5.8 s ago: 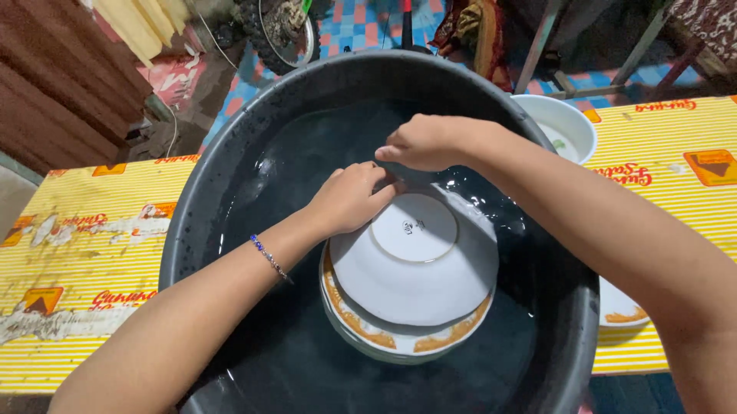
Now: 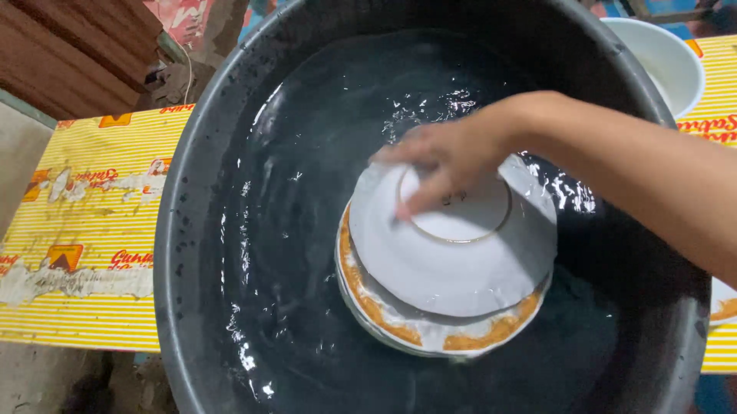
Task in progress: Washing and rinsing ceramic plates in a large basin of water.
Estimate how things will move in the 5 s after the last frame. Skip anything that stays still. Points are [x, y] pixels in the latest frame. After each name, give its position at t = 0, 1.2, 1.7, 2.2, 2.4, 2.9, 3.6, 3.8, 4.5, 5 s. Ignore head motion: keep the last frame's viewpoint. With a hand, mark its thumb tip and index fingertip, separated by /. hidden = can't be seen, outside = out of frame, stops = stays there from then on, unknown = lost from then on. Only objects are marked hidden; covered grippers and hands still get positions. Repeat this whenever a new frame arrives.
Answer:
white ceramic plate with orange patterned rim: [453, 228] [446, 233] [444, 226] [445, 230] [452, 233] [449, 234] [442, 241] [435, 244] [444, 247] [463, 243]
right hand: [407, 213]/[388, 164] [409, 142]/[429, 128] [402, 149]/[431, 132] [409, 157]/[424, 126] [418, 162]/[431, 137] [451, 252]/[395, 173] [394, 142]/[442, 159] [404, 143]/[415, 143] [419, 136]/[431, 135] [387, 161]/[437, 173]

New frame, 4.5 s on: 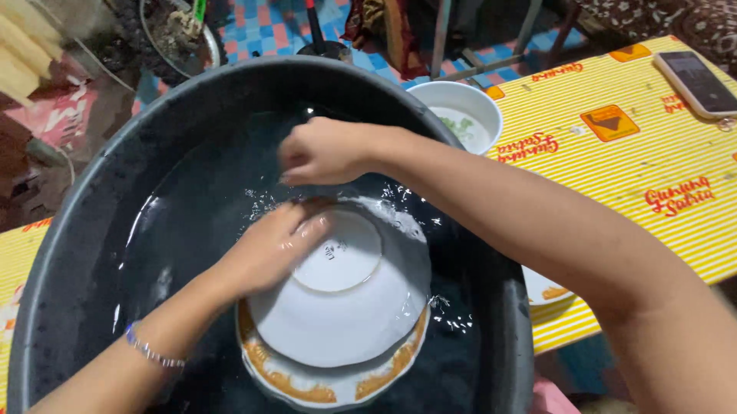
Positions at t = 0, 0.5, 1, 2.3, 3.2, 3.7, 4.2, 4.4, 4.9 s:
white ceramic plate with orange patterned rim: [337, 278] [335, 272] [330, 259] [213, 104] [226, 113] [420, 31] [569, 192] [542, 223] [517, 231]
left hand: [332, 233]/[338, 210] [360, 276]/[351, 211] [327, 325]/[391, 254] [150, 104]/[136, 63] [170, 103]/[172, 83] [282, 194]/[252, 110] [360, 331]/[373, 269] [347, 311]/[357, 257] [336, 294]/[337, 241]
right hand: [290, 187]/[305, 183] [241, 218]/[292, 218] [255, 178]/[279, 166] [296, 46]/[286, 42] [287, 45]/[278, 42] outside [595, 143]/[592, 130] [552, 173]/[553, 163] [514, 186]/[541, 182]

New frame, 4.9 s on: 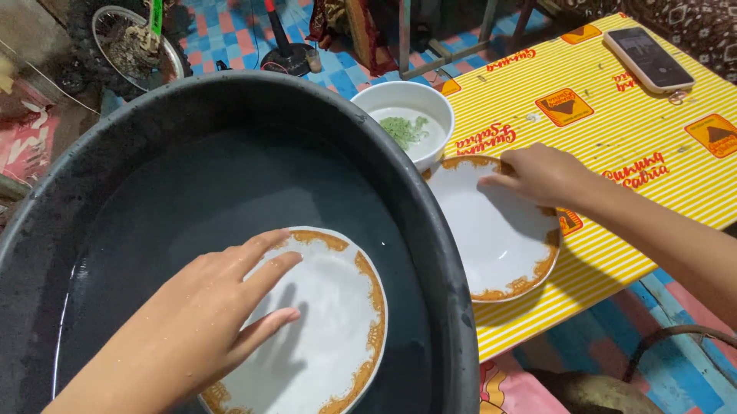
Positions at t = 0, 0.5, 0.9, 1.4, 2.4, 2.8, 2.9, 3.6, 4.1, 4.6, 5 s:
white ceramic plate with orange patterned rim: [486, 228] [500, 264] stops
white ceramic plate with orange patterned rim: [293, 325] [293, 325] [293, 325] [295, 325] [283, 332] [289, 327] [286, 318] [292, 308] [290, 316] stops
left hand: [292, 315]/[291, 259] [294, 297]/[290, 234] [360, 352]/[357, 263] [324, 279]/[301, 216] [347, 344]/[367, 282] [285, 265]/[303, 219] [290, 264]/[301, 212] [270, 251]/[250, 215] [333, 308]/[355, 261] [300, 279]/[289, 253] [298, 279]/[303, 241]
right hand: [480, 182]/[508, 176] [417, 120]/[450, 116] [222, 210]/[249, 189] [216, 223]/[239, 217] [214, 249]/[244, 218] [208, 239]/[236, 221] [203, 238]/[235, 221] [218, 221]/[251, 207] [219, 225]/[249, 195] [219, 225]/[254, 204] [223, 236]/[262, 215]

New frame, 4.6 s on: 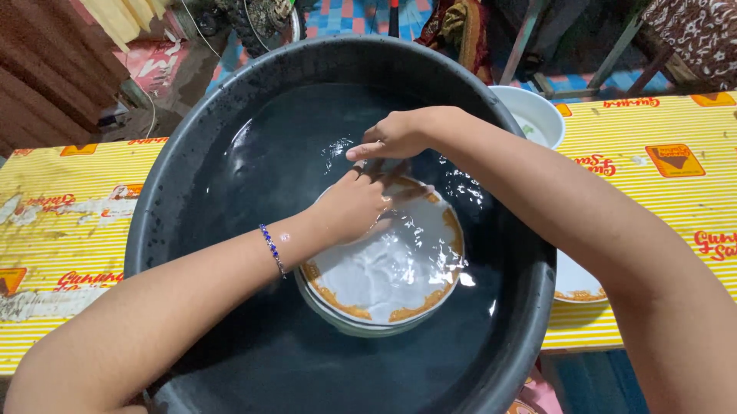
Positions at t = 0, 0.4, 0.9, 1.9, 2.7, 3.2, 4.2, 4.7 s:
white ceramic plate with orange patterned rim: [380, 248] [382, 253] [385, 258] stops
left hand: [386, 228]/[382, 204] [384, 228]/[396, 198] [385, 224]/[409, 196] [380, 220]/[420, 188] [383, 221]/[427, 184] [381, 221]/[424, 181] [403, 246]/[380, 217] [417, 268]/[410, 236]
right hand: [346, 158]/[366, 155] [346, 168]/[369, 166] [347, 173]/[368, 169] [348, 181]/[364, 177] [354, 177]/[366, 170] [351, 176]/[355, 154] [352, 180]/[364, 164] [349, 185]/[370, 164]

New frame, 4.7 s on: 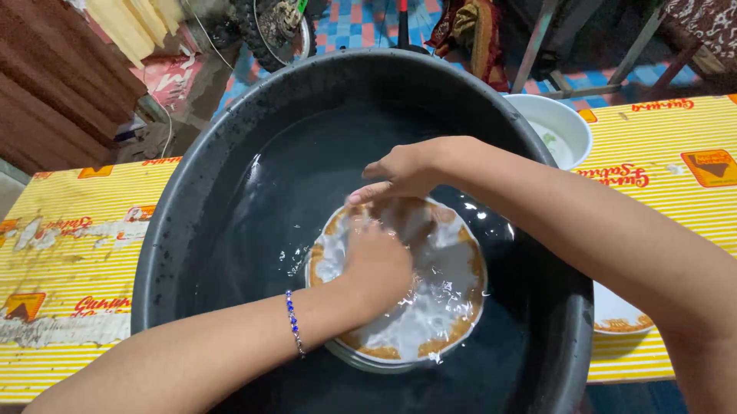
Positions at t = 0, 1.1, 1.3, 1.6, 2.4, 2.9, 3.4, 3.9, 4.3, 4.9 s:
left hand: [426, 286]/[418, 252] [457, 318]/[486, 267] [415, 261]/[401, 223] [465, 342]/[488, 279] [460, 328]/[489, 274] [427, 250]/[426, 196] [418, 280]/[406, 260] [459, 324]/[452, 254] [437, 317]/[442, 273] [461, 335]/[474, 266]
right hand: [352, 206]/[375, 180] [350, 200]/[369, 181] [351, 199]/[369, 177] [352, 201]/[371, 177] [351, 198]/[371, 179] [350, 194]/[354, 172] [350, 196]/[354, 166] [357, 191]/[366, 168] [380, 164]/[387, 156] [365, 178]/[353, 148]

